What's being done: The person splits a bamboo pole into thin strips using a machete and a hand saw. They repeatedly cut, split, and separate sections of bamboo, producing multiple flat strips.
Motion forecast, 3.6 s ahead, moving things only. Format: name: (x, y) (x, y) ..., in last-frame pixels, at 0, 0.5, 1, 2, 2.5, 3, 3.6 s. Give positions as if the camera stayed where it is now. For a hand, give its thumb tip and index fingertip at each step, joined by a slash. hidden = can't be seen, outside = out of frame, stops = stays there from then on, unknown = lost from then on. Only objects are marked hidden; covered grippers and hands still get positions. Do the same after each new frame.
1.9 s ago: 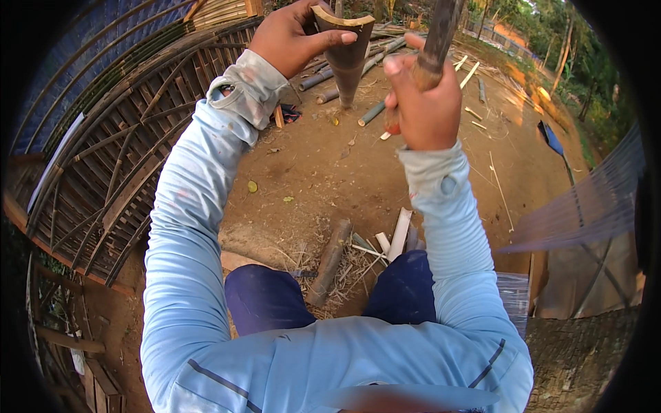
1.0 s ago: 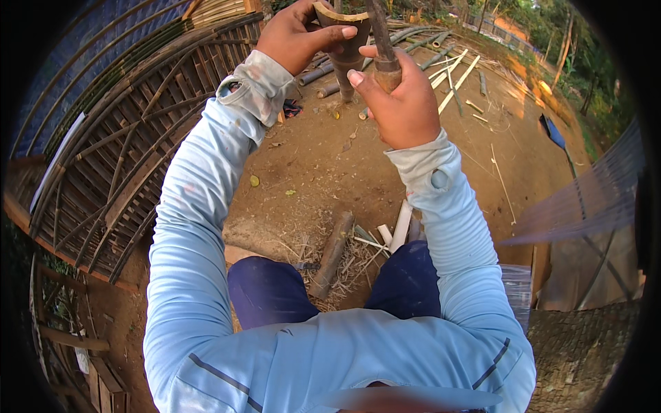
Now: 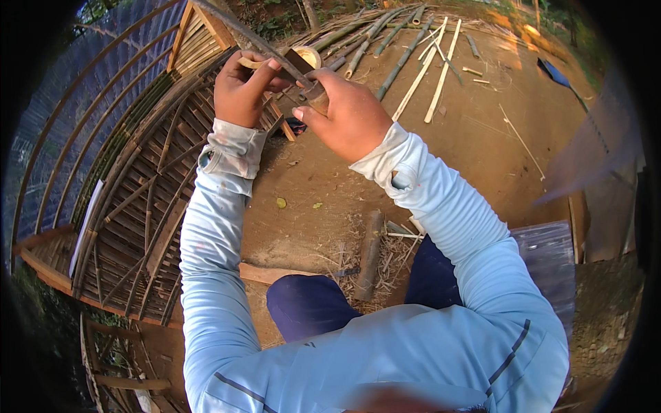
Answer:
notched bamboo pole: (306, 64) (308, 65) (308, 65) (301, 77) (289, 70) (292, 64) (306, 60)
machete with wooden handle: (256, 41) (257, 48) (255, 47) (339, 25) (318, 13) (321, 10) (327, 8)
left hand: (275, 61)/(266, 62) (269, 65)/(263, 65) (268, 64)/(264, 64) (307, 7)/(297, 19) (268, 14)/(285, 14) (268, 12)/(288, 6) (276, 13)/(297, 6)
right hand: (299, 110)/(312, 83) (301, 116)/(313, 89) (302, 113)/(312, 80) (323, 61)/(330, 36) (312, 59)/(318, 23) (312, 57)/(322, 23) (322, 59)/(335, 22)

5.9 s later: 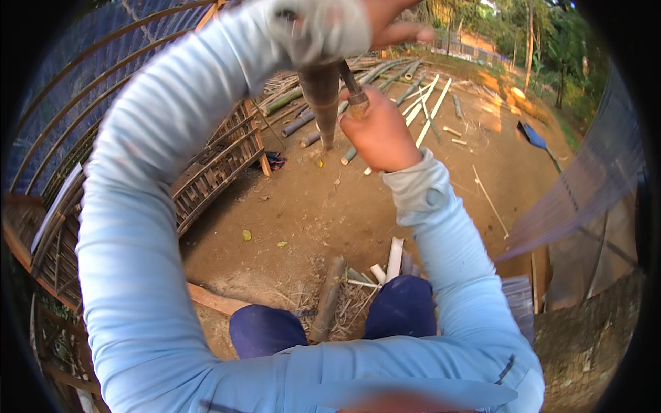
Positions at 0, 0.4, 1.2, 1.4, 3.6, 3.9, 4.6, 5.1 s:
notched bamboo pole: (323, 103) (323, 103) (323, 103) (323, 103) (323, 103) (323, 103) (343, 112) (331, 116)
machete with wooden handle: (347, 76) (335, 69) (347, 88) (351, 95) (368, 97) (356, 63) (347, 57) (392, 99)
right hand: (346, 116)/(349, 98) (337, 117)/(341, 102) (344, 124)/(346, 110) (350, 129)/(353, 116) (367, 135)/(369, 122) (376, 134)/(379, 118) (388, 119)/(393, 102) (377, 146)/(384, 147)

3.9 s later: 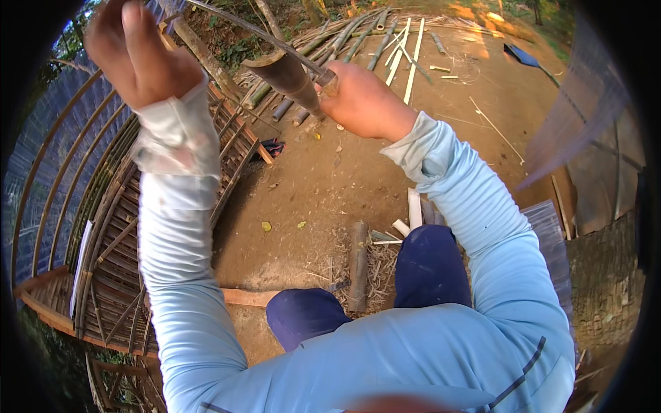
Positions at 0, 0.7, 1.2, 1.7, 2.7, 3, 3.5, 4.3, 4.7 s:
notched bamboo pole: (295, 85) (293, 88) (283, 96) (230, 166) (240, 210) (238, 218) (226, 206) (241, 203) (253, 191)
machete with wooden handle: (271, 39) (261, 36) (325, 57) (351, 212) (359, 254) (357, 265) (359, 249) stops
left hand: (162, 9)/outside (235, 51)/(258, 60) (183, 83)/(220, 74) (156, 263)/(166, 233) (187, 307)/(194, 296) (190, 300)/(190, 294) (181, 281)/(178, 261) (183, 268)/(199, 272) (218, 233)/(193, 254)
right hand: (324, 99)/(323, 81) (331, 79)/(331, 60) (335, 109)/(343, 107) (357, 229)/(359, 235) (391, 296)/(384, 283) (380, 285)/(382, 268) (354, 263)/(366, 242) (342, 281)/(342, 263) (340, 286)/(339, 270)

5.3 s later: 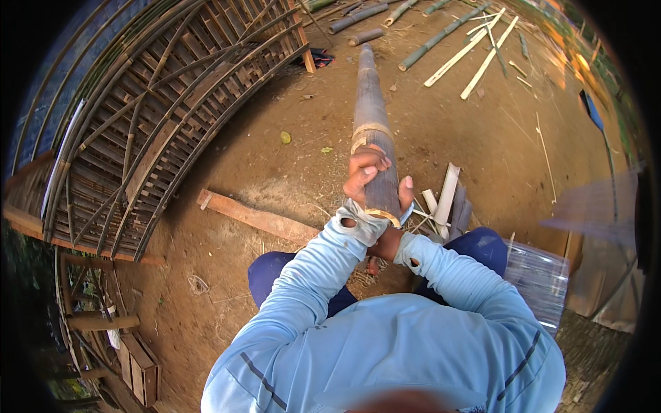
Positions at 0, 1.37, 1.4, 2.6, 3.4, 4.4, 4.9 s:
notched bamboo pole: (371, 106) (384, 111) (383, 110) (386, 106) (347, 93) (318, 168) (314, 171)
left hand: (412, 176)/(368, 168) (433, 201)/(427, 193) (434, 202)/(429, 194) (433, 199)/(429, 190) (284, 143)/(232, 145) (268, 312)/(229, 299) (222, 310)/(221, 298)
right hand: (361, 249)/(361, 233) (361, 252)/(357, 237) (362, 252)/(357, 237) (361, 253)/(356, 231) (353, 262)/(350, 241) (297, 211)/(297, 208) (296, 220)/(294, 216)

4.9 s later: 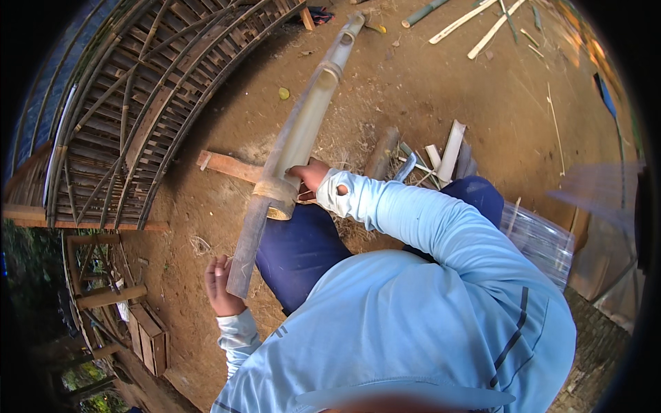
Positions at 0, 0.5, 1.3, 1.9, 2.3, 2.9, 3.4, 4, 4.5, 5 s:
notched bamboo pole: (306, 122) (301, 127) (301, 118) (301, 123) (298, 124) (297, 127) (301, 124) (289, 143) (282, 149) (291, 146)
machete with wooden handle: (404, 170) (404, 170) (395, 183) (396, 182) (404, 170) (400, 163) stops
small dark-handled knife: (342, 187) (342, 187) (342, 187) (342, 187) (342, 187) (342, 187) (335, 189) (370, 150) (351, 138) (322, 173)
left hand: (216, 268)/(215, 257) (247, 269)/(239, 231) (243, 276)/(224, 241) (250, 276)/(231, 248) (250, 277)/(234, 249) (252, 273)/(230, 248) (257, 272)/(230, 238) (241, 252)/(240, 231) (213, 263)/(250, 248) (281, 288)/(231, 255)
right hand: (288, 172)/(287, 168) (281, 177)/(282, 170) (372, 225)/(374, 213) (371, 217)/(375, 214) (403, 198)/(413, 198) (351, 195)/(346, 188) (347, 193)/(344, 189) (365, 161)/(366, 161) (339, 143)/(345, 145) (308, 167)/(312, 175)

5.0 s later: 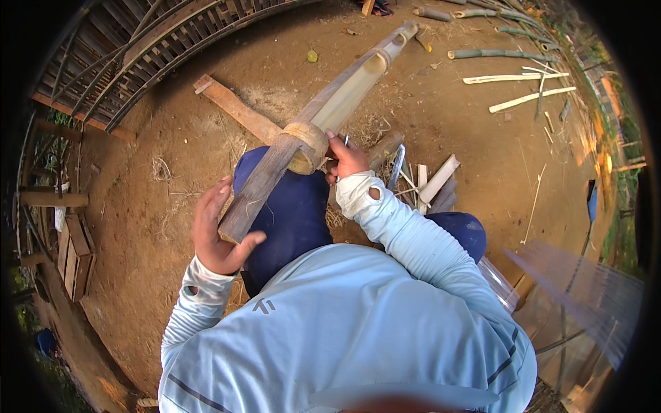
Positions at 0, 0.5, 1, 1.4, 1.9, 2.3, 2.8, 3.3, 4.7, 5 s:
notched bamboo pole: (339, 101) (344, 97) (303, 58) (291, 61) (306, 70) (346, 100) (332, 88) (328, 94) (349, 107) (349, 109)
small dark-handled knife: (346, 141) (360, 148) (365, 152) (369, 151) (368, 152) (361, 153) (358, 151) (353, 151) (358, 145) (359, 143)
left hand: (267, 241)/(228, 182) (233, 193)/(226, 178) (157, 134)/(159, 131) (157, 144)/(158, 145) (172, 151)/(174, 148) (230, 201)/(226, 193) (207, 188)/(206, 182) (214, 199)/(219, 190) (259, 230)/(263, 222) (262, 232)/(266, 225)
right hand: (334, 129)/(329, 139) (347, 138)/(339, 141) (351, 145)/(345, 145) (356, 143)/(349, 144) (354, 144)/(348, 145) (351, 148)/(342, 151) (343, 145)/(333, 144) (339, 145)/(331, 146) (344, 135)/(336, 140) (347, 136)/(340, 148)

